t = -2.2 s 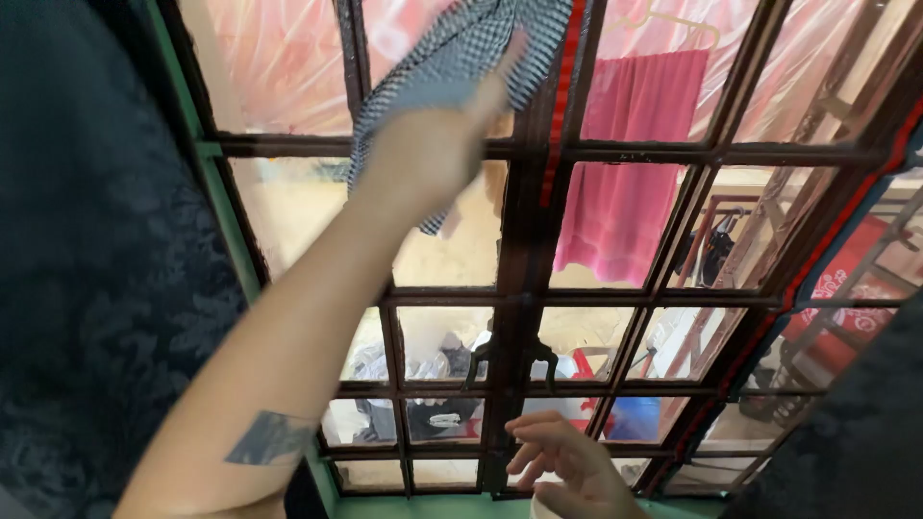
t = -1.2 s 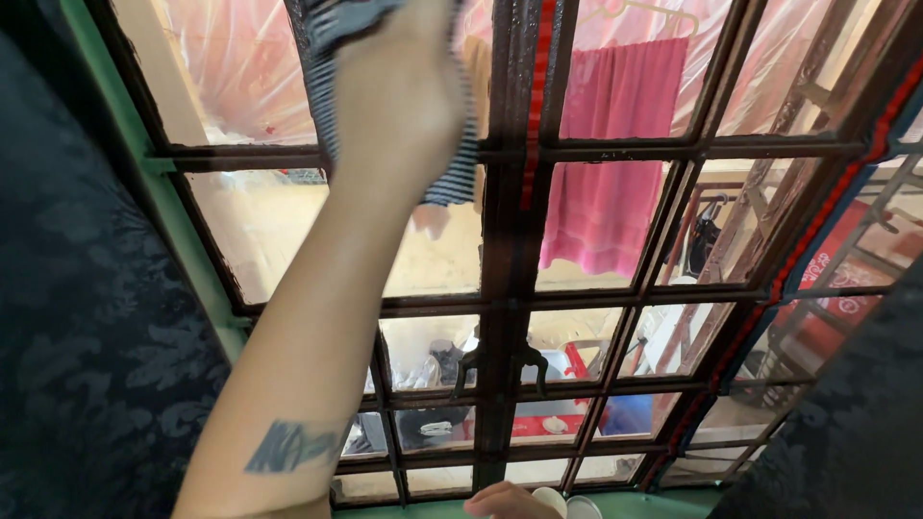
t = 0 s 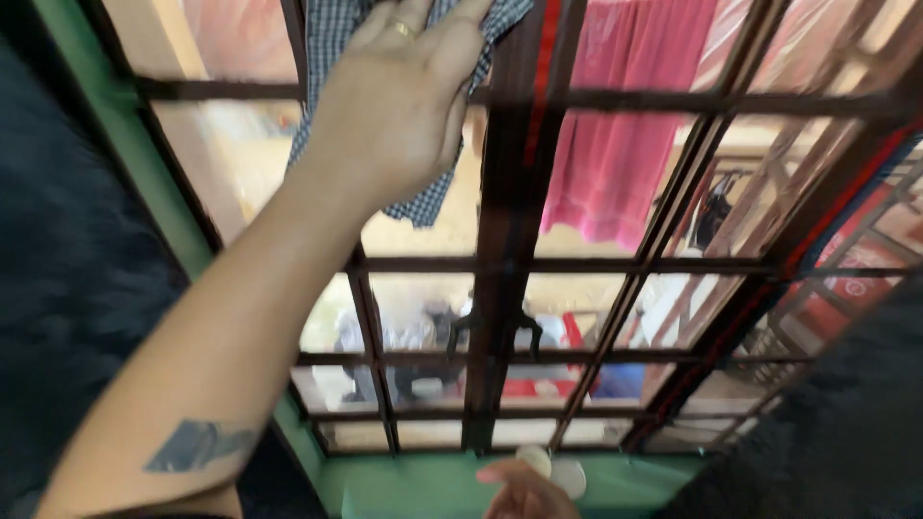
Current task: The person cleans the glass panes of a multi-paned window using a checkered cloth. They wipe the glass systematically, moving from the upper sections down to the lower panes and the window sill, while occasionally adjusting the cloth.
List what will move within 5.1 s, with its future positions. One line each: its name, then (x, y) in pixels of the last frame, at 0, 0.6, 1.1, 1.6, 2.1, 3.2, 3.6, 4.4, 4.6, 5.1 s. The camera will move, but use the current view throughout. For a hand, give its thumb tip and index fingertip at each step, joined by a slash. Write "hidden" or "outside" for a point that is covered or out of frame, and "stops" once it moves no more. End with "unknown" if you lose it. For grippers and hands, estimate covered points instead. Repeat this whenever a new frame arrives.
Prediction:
black-and-white checkered cloth: (387, 79) (324, 79) (357, 117) (384, 148) (408, 147) (191, 307) (238, 293) (232, 327) (234, 318) (235, 101)
brown-framed window sash with handle: (358, 264) (358, 264) (358, 264) (358, 264) (344, 286) (353, 234) (366, 246) (353, 280) (354, 276) (351, 284)
left hand: (447, 76)/(462, 38) (364, 108)/(367, 61) unknown

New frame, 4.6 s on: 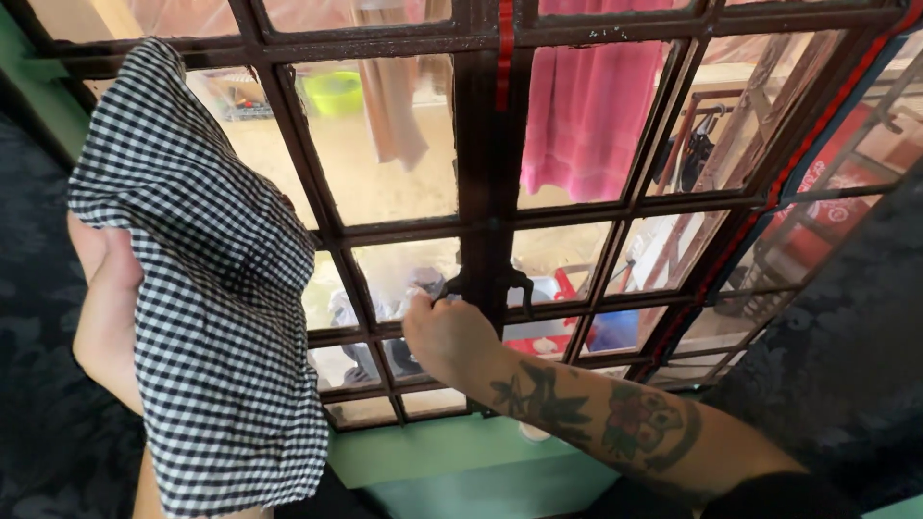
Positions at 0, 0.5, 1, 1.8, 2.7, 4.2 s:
black-and-white checkered cloth: (209, 281) (173, 16) (382, 59) outside outside outside
left hand: (120, 236)/(117, 158) outside (409, 87)/(448, 10) outside outside outside
right hand: (425, 333)/(427, 325) (438, 349)/(439, 342) (440, 342)/(432, 326) (424, 354)/(423, 321) stops

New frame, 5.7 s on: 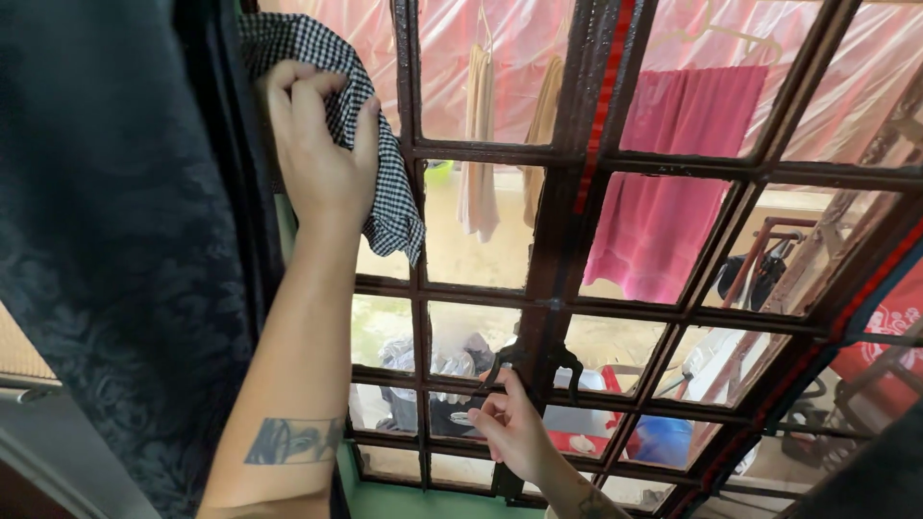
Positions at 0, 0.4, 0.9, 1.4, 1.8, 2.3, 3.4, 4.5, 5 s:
black-and-white checkered cloth: (346, 123) (376, 114) (382, 115) (333, 160) (347, 139) (340, 126) (305, 146) (335, 216) (451, 236)
left hand: (367, 107)/(332, 72) (337, 35)/outside (352, 40)/outside (333, 158)/(326, 90) (359, 151)/(371, 89) (333, 92)/(336, 15) (323, 174)/(307, 94) (381, 244)/(381, 199) (489, 288)/(478, 249)
right hand: (472, 412)/(481, 383) (474, 411)/(483, 383) (476, 412)/(485, 384) (477, 415)/(485, 384) (476, 413)/(485, 383) (480, 419)/(488, 386) stops

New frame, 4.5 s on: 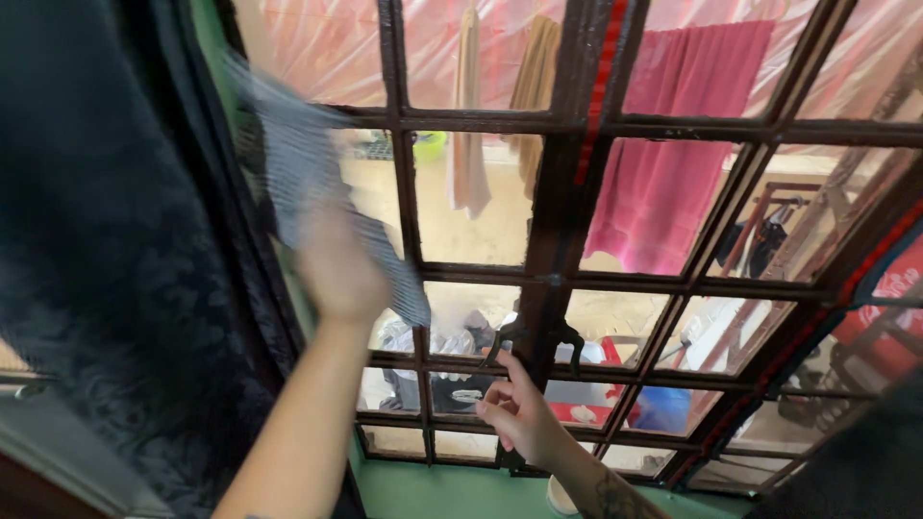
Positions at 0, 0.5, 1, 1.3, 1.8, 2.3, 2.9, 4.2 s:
black-and-white checkered cloth: (314, 187) (444, 209) (470, 177) (473, 172) (489, 236) (486, 248) (509, 246) (497, 271)
left hand: (367, 218)/(365, 168) (485, 264)/(473, 223) (520, 278)/(555, 202) (496, 272)/(528, 208) (501, 310)/(540, 253) (475, 302)/(491, 267) (499, 317)/(539, 259) (491, 316)/(517, 244)
right hand: (482, 404)/(489, 354) (479, 401)/(487, 353) (477, 399)/(488, 353) (477, 398)/(486, 357) (494, 364)/(488, 366) (495, 364)/(500, 365) stops

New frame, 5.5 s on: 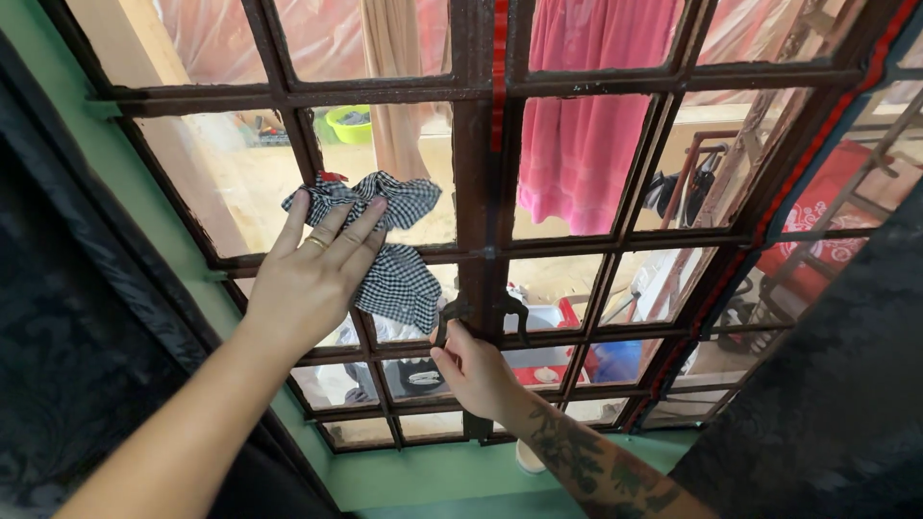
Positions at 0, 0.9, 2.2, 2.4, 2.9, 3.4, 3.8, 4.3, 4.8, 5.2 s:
black-and-white checkered cloth: (375, 245) (414, 406) (380, 229) (365, 196) (410, 233) (347, 197) (369, 232) (355, 172) (271, 158) (263, 159)
left hand: (358, 266)/(372, 232) (404, 387)/(415, 366) (292, 449)/(305, 418) (298, 421)/(303, 378) (261, 332)/(247, 290) (319, 321)/(309, 309) (441, 349)/(426, 331) (448, 329)/(446, 338) (445, 338)/(443, 347) (441, 340)/(440, 350)
right hand: (435, 354)/(442, 342) (485, 406)/(468, 375) (401, 252)/(358, 228) (382, 252)/(334, 218) (437, 268)/(373, 245) (380, 238)/(316, 200) (428, 239)/(345, 217) (354, 224)/(280, 197) (294, 215)/(257, 206) (279, 237)/(265, 222)

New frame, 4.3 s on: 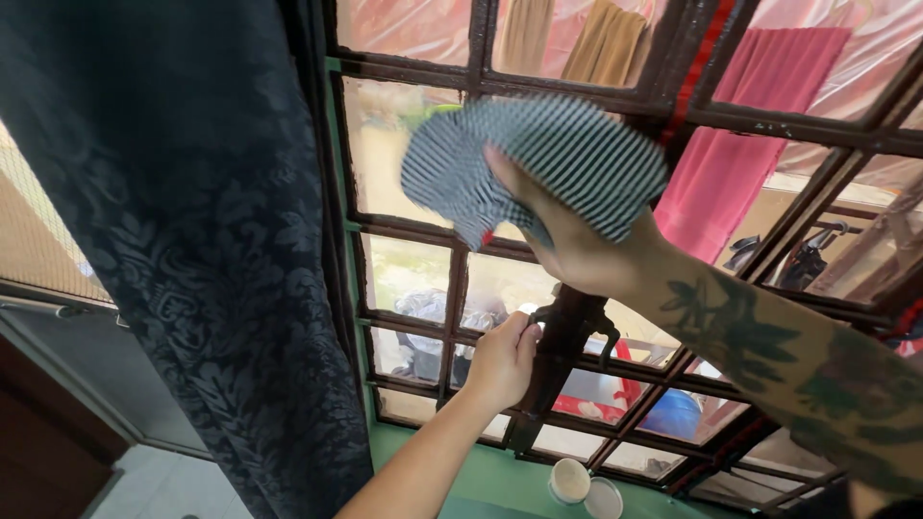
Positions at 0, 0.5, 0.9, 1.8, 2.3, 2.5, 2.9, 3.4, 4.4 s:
black-and-white checkered cloth: (522, 166) (428, 139) (414, 138) (399, 225) (399, 185) (395, 190) (395, 212) (390, 176) (392, 200)
left hand: (534, 326)/(529, 334) (529, 333)/(523, 341) (525, 334)/(519, 344) (523, 335)/(517, 344) stops
right hand: (501, 210)/(460, 173) (432, 192)/(404, 177) (409, 208)/(399, 193) (418, 224)/(400, 200) (402, 198)/(387, 173) (430, 234)/(412, 219) (451, 232)/(426, 199) (440, 215)/(452, 197) (441, 233)/(432, 204)

